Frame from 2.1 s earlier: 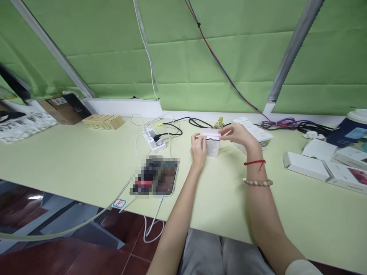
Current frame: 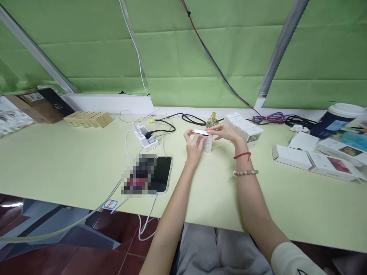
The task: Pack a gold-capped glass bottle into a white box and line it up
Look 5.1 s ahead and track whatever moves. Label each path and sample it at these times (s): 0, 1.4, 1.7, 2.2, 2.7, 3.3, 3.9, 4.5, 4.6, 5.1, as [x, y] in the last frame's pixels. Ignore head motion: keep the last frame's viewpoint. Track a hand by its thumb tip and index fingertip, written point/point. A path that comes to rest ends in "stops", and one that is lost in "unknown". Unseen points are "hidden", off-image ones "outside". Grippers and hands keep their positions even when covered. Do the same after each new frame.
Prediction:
small white box: [205, 141] [204, 142] [204, 142] [208, 140] [225, 150] [234, 155] [239, 150] [259, 156] [260, 152] [253, 142]
left hand: [206, 138]/[203, 138] [203, 139]/[204, 138] [203, 139]/[201, 133] [214, 149]/[201, 130] [232, 159]/[221, 159] [238, 166]/[231, 156] [237, 165]/[231, 150] [236, 166]/[231, 155] [234, 164]/[231, 154] [233, 161]/[231, 155]
right hand: [207, 133]/[205, 131] [206, 135]/[204, 133] [207, 137]/[204, 135] [207, 145]/[209, 129] [223, 154]/[220, 140] [233, 145]/[231, 145] [241, 154]/[239, 135] [259, 155]/[264, 138] [259, 152]/[264, 136] [252, 143]/[263, 125]

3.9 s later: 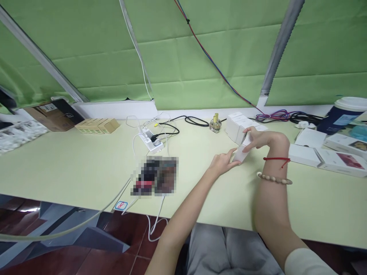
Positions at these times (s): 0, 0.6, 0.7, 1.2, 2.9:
small white box: [243, 149] [264, 153] [265, 150] [257, 141] [254, 139]
left hand: [242, 164]/[236, 149] [241, 164]/[236, 154] [239, 162]/[235, 153] [238, 160]/[235, 154] [236, 159]/[233, 159]
right hand: [245, 152]/[243, 134] [265, 152]/[268, 136] [264, 150]/[268, 133] [256, 141]/[266, 122] [249, 138]/[264, 120]

